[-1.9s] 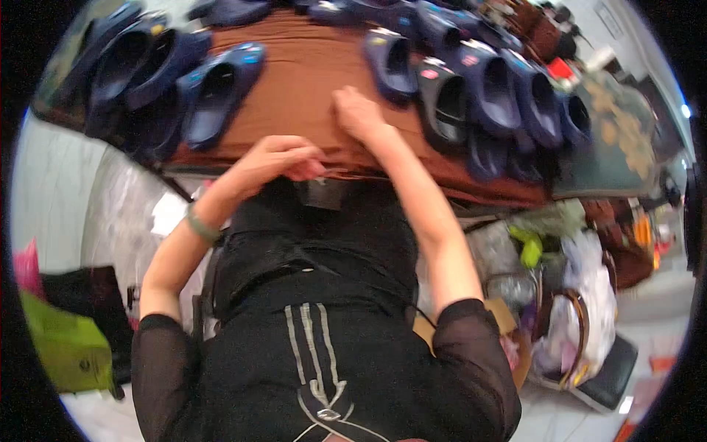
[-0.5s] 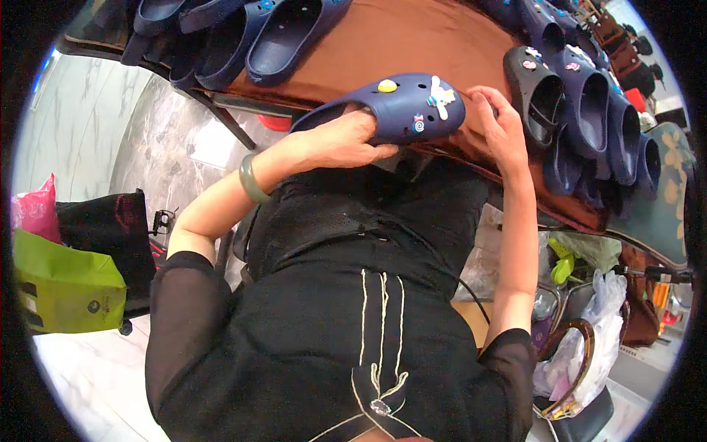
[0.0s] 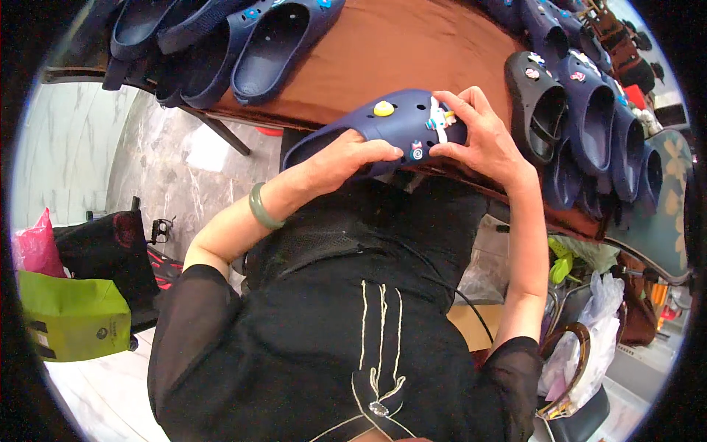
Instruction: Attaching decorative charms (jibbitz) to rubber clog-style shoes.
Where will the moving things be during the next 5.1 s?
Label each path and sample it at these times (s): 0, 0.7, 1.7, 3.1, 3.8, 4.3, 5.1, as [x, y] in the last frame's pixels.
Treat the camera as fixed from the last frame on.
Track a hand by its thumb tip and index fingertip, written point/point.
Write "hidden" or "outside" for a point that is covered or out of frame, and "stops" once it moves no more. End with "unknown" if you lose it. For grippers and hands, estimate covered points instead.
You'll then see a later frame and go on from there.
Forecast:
navy clog with white and yellow charms: [378, 130] [377, 141] [376, 117] [394, 94] [387, 100] [381, 110] [377, 135]
white bunny charm: [440, 118] [473, 96] hidden [466, 115] stops
round yellow charm: [383, 108] [383, 129] [384, 98] [392, 74] hidden hidden [415, 107]
small round blue charm: [418, 154] [412, 178] hidden hidden hidden hidden hidden
small blue bow charm: [416, 145] [414, 159] hidden hidden [477, 94] stops
left hand: [398, 147]/[411, 124] [397, 175]/[409, 147] [397, 126]/[405, 117] [408, 107]/[408, 87] [403, 103]/[406, 90] [398, 106]/[409, 97] [373, 171]/[398, 144]
right hand: [437, 145]/[439, 99] [469, 88]/[474, 88] [403, 138]/[419, 121] [464, 61]/[465, 55] [392, 67]/[381, 59] [390, 72]/[384, 71] [403, 91]/[407, 96]

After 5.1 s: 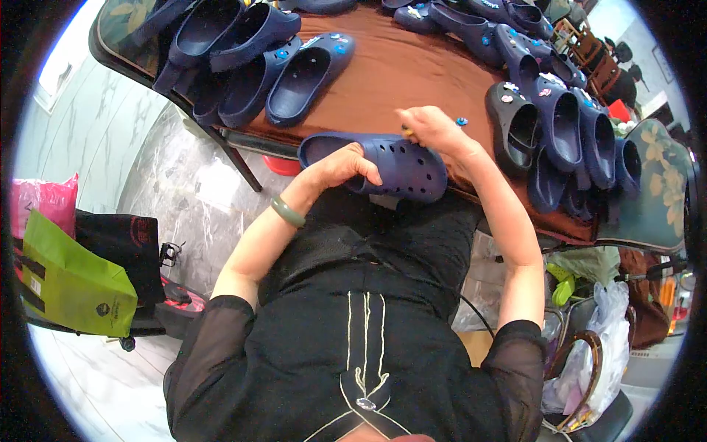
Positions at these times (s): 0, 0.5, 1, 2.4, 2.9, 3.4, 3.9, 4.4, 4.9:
navy clog with white and yellow charms: [378, 164] [363, 129] [369, 134] [364, 136] [364, 136] [366, 136] [366, 126] [358, 129] [359, 131]
white bunny charm: [448, 134] [448, 134] [448, 124] [400, 115] [403, 114] [408, 113] [404, 108] [395, 110] [399, 116]
round yellow charm: [409, 133] hidden hidden hidden hidden hidden [469, 127] [453, 118] [374, 104]
left hand: [377, 182]/[397, 162] [362, 113]/[375, 116] [379, 123]/[399, 113] [376, 136]/[392, 127] [376, 133]/[395, 118] [376, 130]/[397, 114] [363, 121]/[381, 113] [365, 132]/[384, 114] [370, 138]/[381, 123]
right hand: [399, 119]/[402, 125] [462, 111]/[466, 105] [454, 130]/[456, 120] [417, 128]/[415, 112] [423, 124]/[419, 109] [419, 116]/[423, 104] [461, 131]/[466, 123] [454, 120]/[450, 118] [376, 108]/[378, 104]

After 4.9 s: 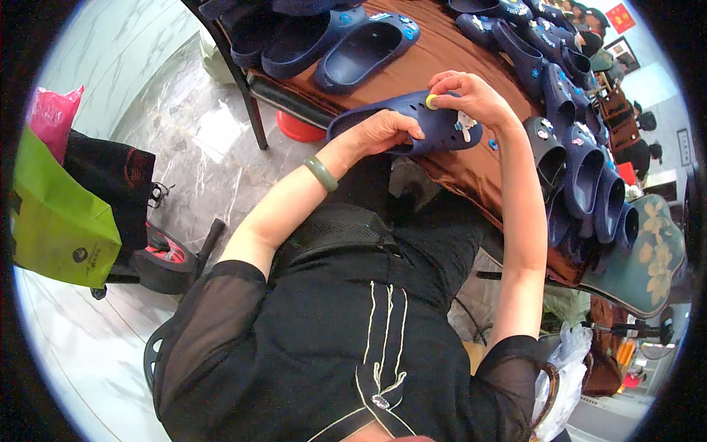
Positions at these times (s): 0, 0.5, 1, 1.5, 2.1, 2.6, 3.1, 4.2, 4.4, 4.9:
navy clog with white and yellow charms: [409, 122] [407, 124] [408, 122] [413, 110] [411, 108] [405, 98] [412, 98] [408, 107] stops
white bunny charm: [465, 124] [464, 125] [463, 121] [458, 96] [456, 96] [436, 85] [438, 82] [456, 95] stops
round yellow charm: [432, 101] [423, 104] [423, 99] [418, 84] [415, 82] [399, 76] [398, 77] [417, 80] stops
small round blue charm: hidden hidden [491, 144] [489, 141] [444, 120] [446, 122] [448, 125] [436, 116] [433, 117] [432, 125]
small blue bow charm: [494, 144] [494, 144] [494, 144] [494, 144] [494, 144] [494, 144] [494, 144] [496, 137] [481, 124] [450, 110]
left hand: [419, 132]/[431, 121] [421, 131]/[432, 125] [421, 122]/[431, 117] [423, 91]/[432, 88] [420, 90]/[429, 86] [395, 75]/[406, 77] [401, 88]/[409, 92] [432, 119]/[430, 107] [433, 120]/[432, 110] [433, 128]/[428, 117]
right hand: [434, 105]/[435, 101] [423, 107]/[428, 91] [447, 95]/[451, 93] [491, 142]/[493, 137] [446, 119]/[443, 113] [425, 113]/[429, 114] [419, 136]/[435, 119] [494, 135]/[499, 134] [482, 128]/[481, 123] [450, 115]/[451, 111]

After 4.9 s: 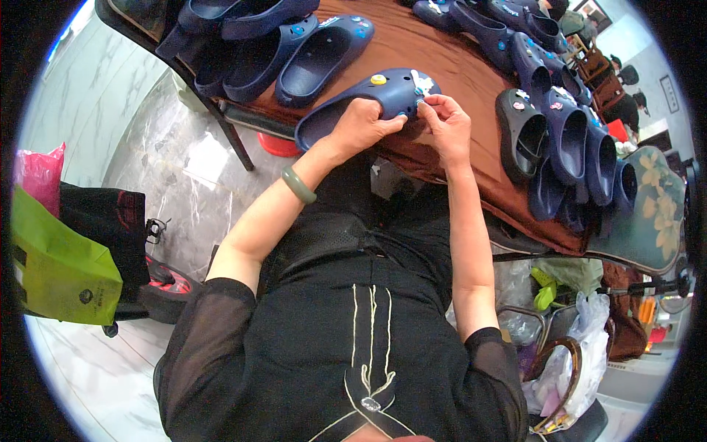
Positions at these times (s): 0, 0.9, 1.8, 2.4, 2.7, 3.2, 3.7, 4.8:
navy clog with white and yellow charms: [370, 106] [371, 106] [331, 8] [306, 20] [326, 19] stops
navy clog with pink and blue flower charms: [564, 136] [564, 136] [564, 136] [564, 136] [562, 125] [561, 114] [433, 107] [401, 126]
white bunny charm: [421, 83] [422, 86] outside hidden hidden hidden hidden hidden
white cartoon charm: hidden hidden hidden hidden hidden [578, 70] [473, 91] hidden
small pale pink charm: hidden hidden hidden hidden hidden hidden [460, 103] [449, 130]
blue flower charm: hidden hidden hidden hidden hidden hidden [446, 112] [429, 130]
pink and white oval charm: [556, 106] [556, 106] [556, 106] [556, 106] [550, 100] [547, 77] [422, 78] hidden
left hand: [404, 121]/[399, 110] [406, 119]/[385, 119] [347, 8]/[344, 5] [306, 14]/outside [345, 44]/[349, 17] [427, 104]/[434, 84] [371, 97]/[402, 75] [436, 97]/[440, 106]
right hand: [421, 105]/[421, 100] [414, 124]/[425, 98] [430, 126]/[430, 121] [510, 105]/[525, 100] [543, 153]/[544, 148] [526, 145]/[529, 146] [381, 144]/[400, 140] [455, 124]/[454, 113]

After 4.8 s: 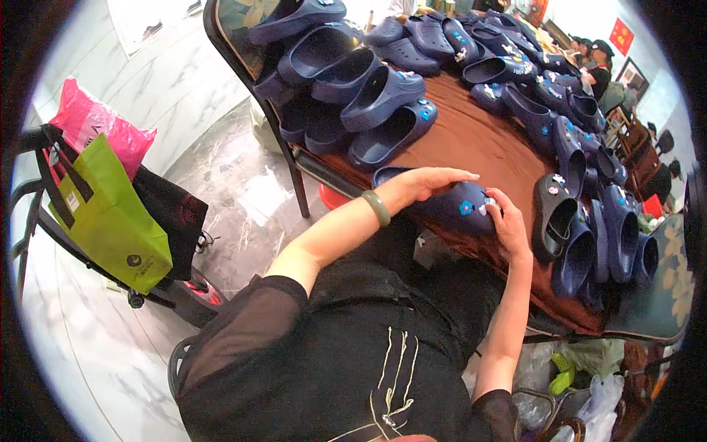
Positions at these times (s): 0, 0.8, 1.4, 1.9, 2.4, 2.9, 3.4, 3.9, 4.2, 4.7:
white cartoon charm: hidden [481, 173] [495, 188] [508, 203] stops
small pale pink charm: [483, 209] [473, 207] [476, 209] [479, 212] [480, 211] [480, 195] hidden hidden hidden [513, 211]
blue flower charm: [466, 208] [453, 207] [454, 210] [456, 211] [455, 210] [462, 197] [449, 192] [451, 188] [446, 193] [470, 202]
pink and white oval charm: hidden hidden [452, 177] [455, 179] [454, 177] [451, 169] [441, 165] [443, 164] [447, 166] [452, 170]
left hand: [474, 178]/[478, 187] [453, 186]/[461, 185] [454, 186]/[461, 183] [455, 184]/[461, 184] [451, 184]/[458, 182] [457, 176]/[461, 174] [441, 172]/[453, 170] [439, 168]/[448, 166] [437, 173]/[444, 164] [461, 185]/[465, 177]
right hand: [489, 204]/[489, 193] [481, 172]/[487, 179] [492, 177]/[501, 174] [463, 220]/[464, 190] [472, 219]/[474, 201] [470, 202]/[478, 186] [463, 192]/[464, 181] [479, 173]/[477, 175] [499, 194]/[495, 190] [477, 208]/[484, 193]

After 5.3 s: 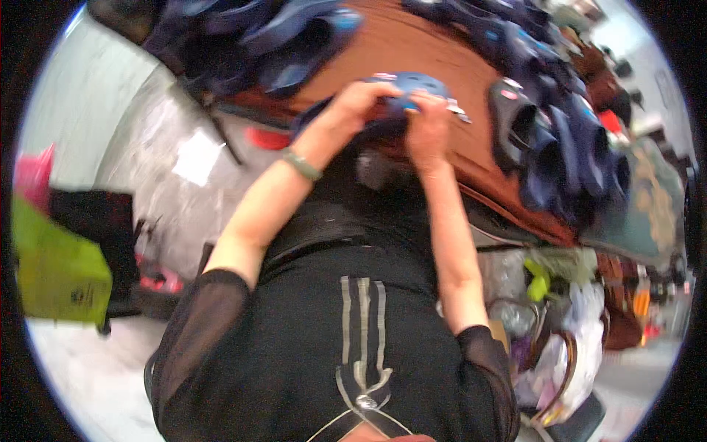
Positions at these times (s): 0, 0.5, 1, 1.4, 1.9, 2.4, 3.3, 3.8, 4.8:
navy clog with pink and blue flower charms: [378, 108] [363, 92] [359, 93] [361, 90] [365, 107] [361, 108] [347, 87] [340, 88] [329, 94]
white cartoon charm: [455, 108] [455, 108] [455, 108] [455, 108] [455, 108] [455, 108] [455, 108] [455, 108] [381, 68]
blue flower charm: [410, 109] [411, 107] [412, 105] [413, 103] [430, 106] [445, 109] [445, 109] hidden hidden
pink and white oval charm: [384, 76] [351, 69] [347, 69] [349, 68] [370, 82] hidden hidden hidden hidden
left hand: [393, 91]/[396, 87] [350, 77]/[356, 72] [345, 73]/[352, 70] [346, 72]/[356, 69] [377, 108]/[382, 98] [372, 100]/[376, 93] [341, 74]/[340, 75] [340, 74]/[346, 75] [342, 89]/[352, 88]
right hand: [407, 108]/[412, 99] [380, 109]/[392, 106] [378, 107]/[390, 108] [407, 104]/[414, 102] [431, 84]/[432, 76] [360, 74]/[360, 73] [386, 47]/[388, 46] [425, 71]/[427, 68] [401, 82]/[397, 68]

